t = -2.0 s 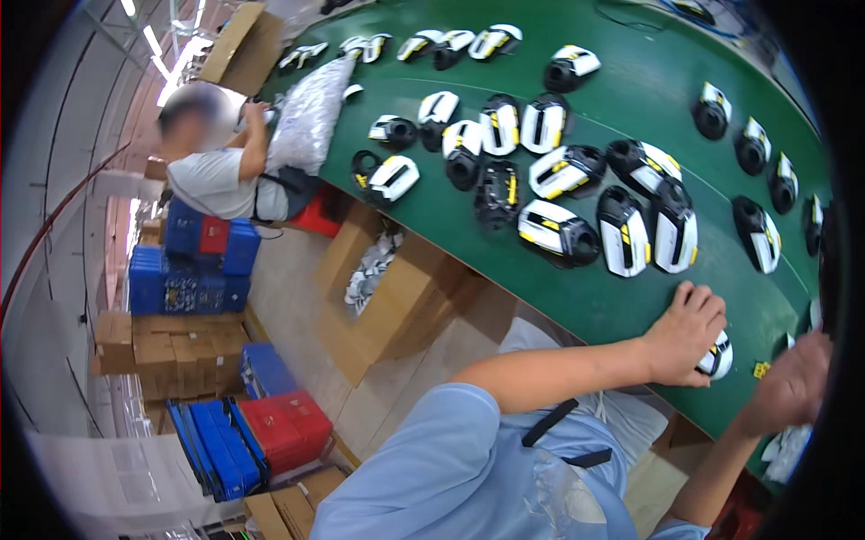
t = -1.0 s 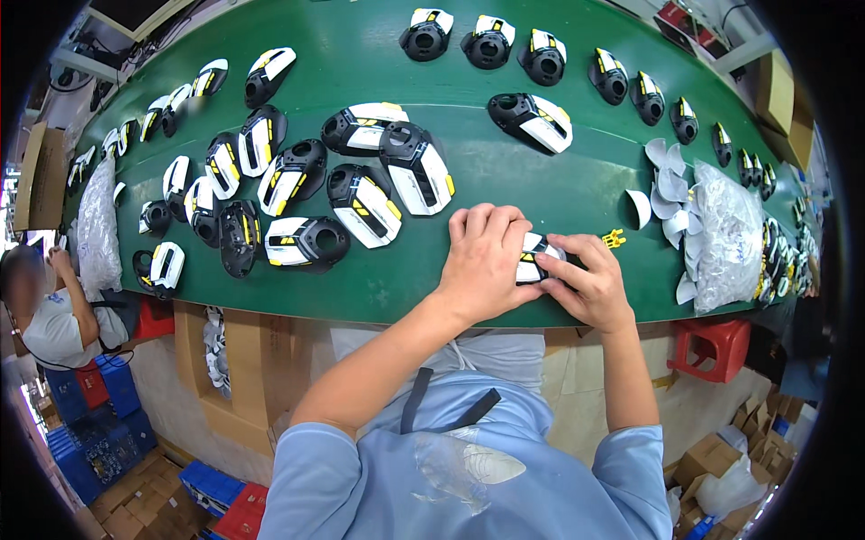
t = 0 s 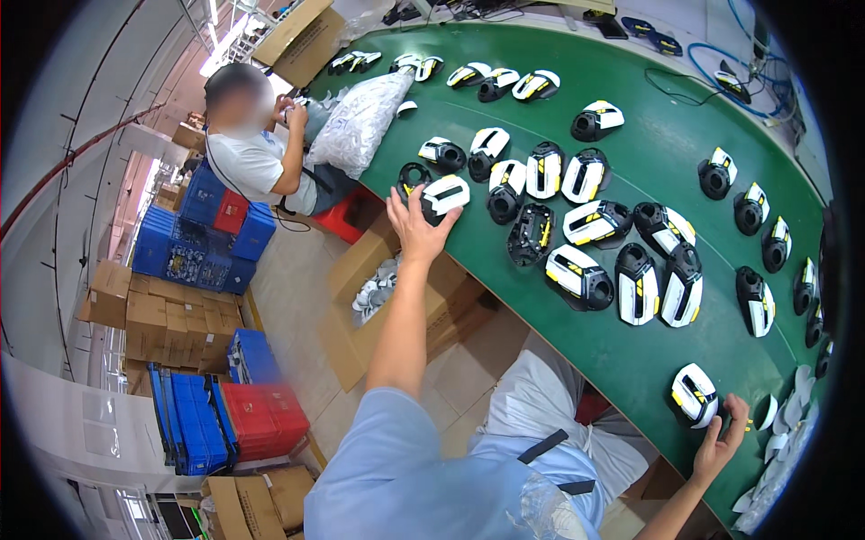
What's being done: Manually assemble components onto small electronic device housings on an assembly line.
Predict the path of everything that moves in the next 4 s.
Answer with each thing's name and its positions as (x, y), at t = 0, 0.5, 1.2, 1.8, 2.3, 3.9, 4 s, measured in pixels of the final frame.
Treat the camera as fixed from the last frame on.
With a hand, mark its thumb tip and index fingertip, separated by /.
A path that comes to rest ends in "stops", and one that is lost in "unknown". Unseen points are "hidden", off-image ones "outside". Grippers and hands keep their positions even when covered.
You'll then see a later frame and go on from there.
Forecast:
black and white mouse housing: (695, 394) (695, 394) (725, 379) (727, 378) (715, 382) (728, 389) (727, 393)
black and white mouse housing: (443, 197) (515, 186) stops
left hand: (460, 210)/(419, 183) (483, 208)/(448, 174) (709, 400)/(735, 358) (712, 399)/(737, 354) (708, 394)/(729, 355) (705, 396)/(740, 371) (702, 400)/(739, 377)
right hand: (716, 416)/(728, 398) (782, 434)/(747, 440) unknown

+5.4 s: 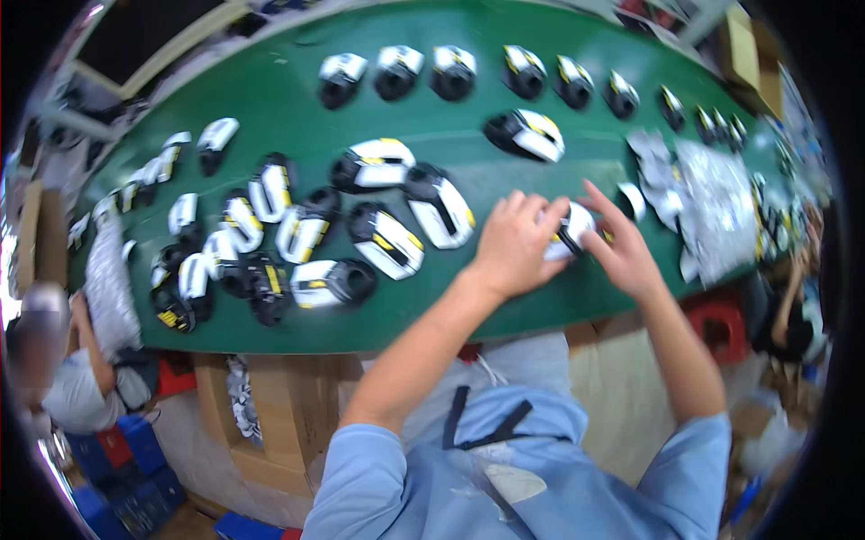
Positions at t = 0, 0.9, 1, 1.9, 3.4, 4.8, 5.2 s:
black and white mouse housing: (564, 229) (253, 117) stops
black and white mouse housing: (397, 72) (343, 78) (363, 80) (541, 256) (504, 255) (536, 261) (538, 258)
white curved cover: (631, 201) (631, 201) (631, 201) (634, 226) (629, 213) stops
left hand: (560, 255)/(562, 200) (361, 98)/(346, 97) (379, 99)/(361, 99) (539, 274)/(543, 220) (517, 281)/(501, 233) (539, 283)/(542, 239) (535, 281)/(549, 244)
right hand: (579, 235)/(585, 184) (551, 283)/(554, 266) (580, 275)/(583, 266) (641, 233)/(633, 210) (717, 194)/(716, 190) (559, 275)/(563, 267) (561, 289)/(559, 263)

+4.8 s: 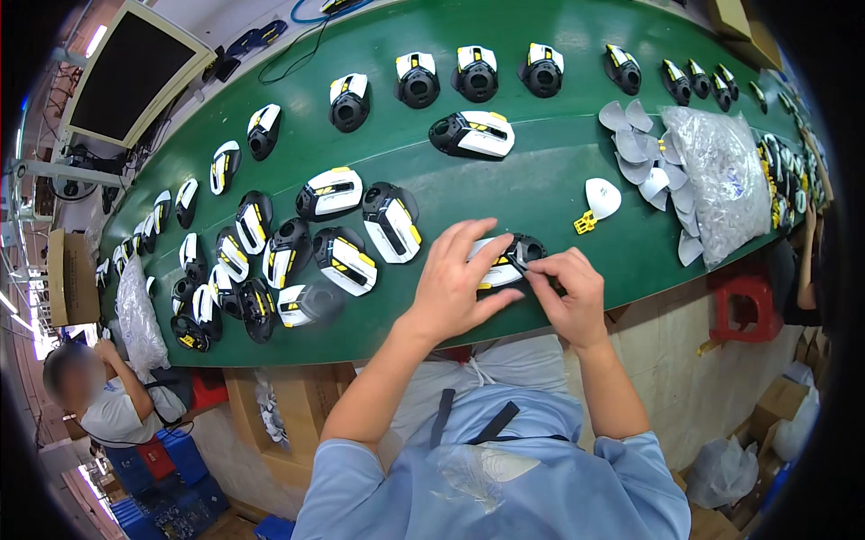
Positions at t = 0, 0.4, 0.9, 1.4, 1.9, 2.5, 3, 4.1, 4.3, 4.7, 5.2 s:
black and white mouse housing: (506, 261) (513, 255) (515, 262) (494, 266) (497, 266) (495, 268) (501, 260) (315, 108) (294, 129) stops
black and white mouse housing: (416, 78) (416, 78) (416, 78) (416, 78) (416, 78) (416, 78) (416, 78) (416, 78) (382, 85) (401, 106) (511, 235)
white curved cover: (603, 197) (603, 197) (603, 197) (523, 258) (532, 257) (529, 260) (529, 260) (348, 99) hidden hidden hidden
left hand: (510, 284)/(506, 238) (509, 281)/(516, 242) (506, 276)/(508, 237) (500, 283)/(497, 229) (505, 286)/(503, 229) (509, 289)/(507, 232) (528, 289)/(523, 234) (355, 101)/(330, 97) (389, 105)/(368, 90) (406, 144)/(386, 140) (487, 259)/(524, 221)
right hand: (533, 274)/(534, 265) (536, 287)/(528, 261) (615, 214)/(632, 186) (545, 254)/(529, 238) (532, 284)/(522, 234) (536, 287)/(526, 240) (542, 281)/(534, 240) (585, 246)/(579, 274) (567, 261)/(565, 283) (674, 201)/(673, 205) (708, 165)/(713, 162)

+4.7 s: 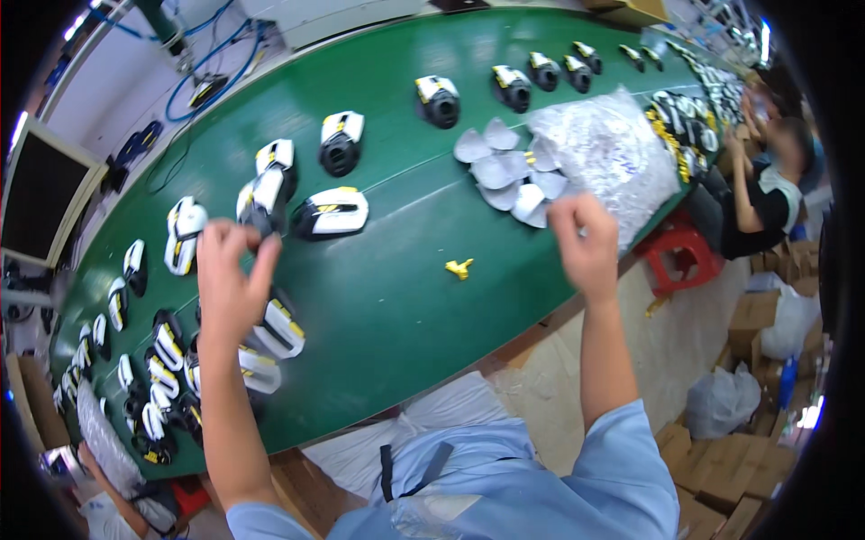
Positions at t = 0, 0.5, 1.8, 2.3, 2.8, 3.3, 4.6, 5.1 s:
black and white mouse housing: (261, 202) (388, 304) (384, 327) (384, 331) (386, 327) (383, 329) (375, 332) (374, 332)
white curved cover: hidden hidden hidden hidden (503, 192) (492, 167) (400, 316) (398, 315)
left hand: (272, 243)/(253, 243) (376, 329)/(397, 286) (405, 336)/(389, 302) (403, 339)/(386, 305) (399, 340)/(384, 305) (399, 338)/(379, 305) stops
right hand: (552, 209)/(553, 212) (592, 147)/(597, 142) (408, 323)/(403, 309) (412, 329)/(412, 322) (427, 360)/(400, 318) (483, 173)/(493, 155) (419, 330)/(398, 294) (422, 326)/(396, 291)

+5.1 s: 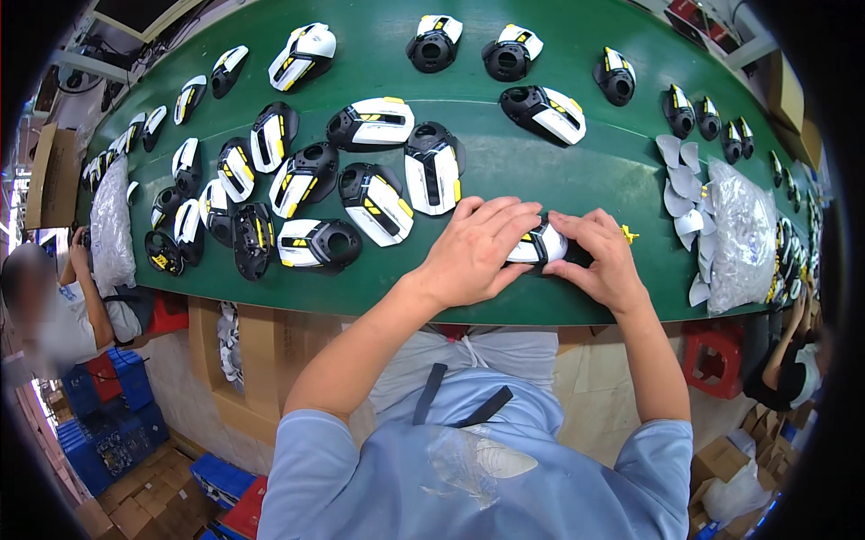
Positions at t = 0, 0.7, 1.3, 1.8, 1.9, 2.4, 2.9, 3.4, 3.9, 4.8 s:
black and white mouse housing: (530, 243) (533, 240) (527, 244) (532, 247) (527, 240) (504, 140) (360, 38) stops
black and white mouse housing: (512, 53) (512, 53) (512, 53) (512, 53) (512, 53) (512, 53) (477, 49) (487, 179) (548, 236) (527, 243)
white curved cover: (554, 242) (551, 242) (548, 246) (553, 246) (550, 233) (529, 146) (360, 26) stops
left hand: (518, 265)/(537, 217) (530, 264)/(539, 205) (533, 267)/(542, 206) (542, 268)/(545, 224) (540, 261)/(545, 215) (519, 180)/(515, 130) (477, 89)/(460, 68) (474, 233)/(462, 220) (516, 273)/(561, 233) (553, 315)/(541, 325)
right hand: (550, 266)/(553, 220) (550, 264)/(554, 224) (547, 271)/(549, 224) (657, 200)/(632, 235) (581, 189)/(566, 226) (630, 233)/(609, 265) (577, 249)/(568, 270) (717, 212)/(719, 214) (731, 223)/(732, 220) (558, 320)/(570, 320)

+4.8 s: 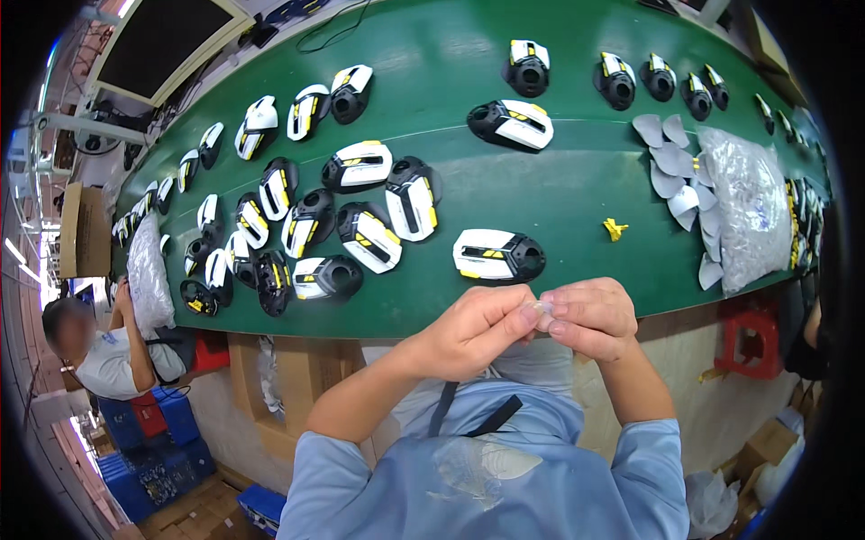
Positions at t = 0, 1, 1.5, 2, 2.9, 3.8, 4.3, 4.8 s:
white curved cover: hidden hidden hidden hidden (705, 271) (705, 271) (685, 278) (633, 271)
small clear plastic piece: (543, 316) (514, 266) (512, 264) (514, 264) (512, 260) hidden hidden hidden
left hand: (529, 320)/(524, 331) (508, 280)/(515, 238) (507, 282)/(514, 238) (510, 280)/(516, 237) (510, 277)/(514, 234) (496, 278)/(496, 233) (499, 279)/(494, 231) (503, 283)/(503, 233)
right hand: (540, 325)/(546, 323) (523, 279)/(523, 262) (521, 271)/(524, 261) (523, 271)/(525, 260) (523, 267)/(522, 256) (658, 236)/(666, 228) (674, 278)/(681, 266) (530, 272)/(509, 258)

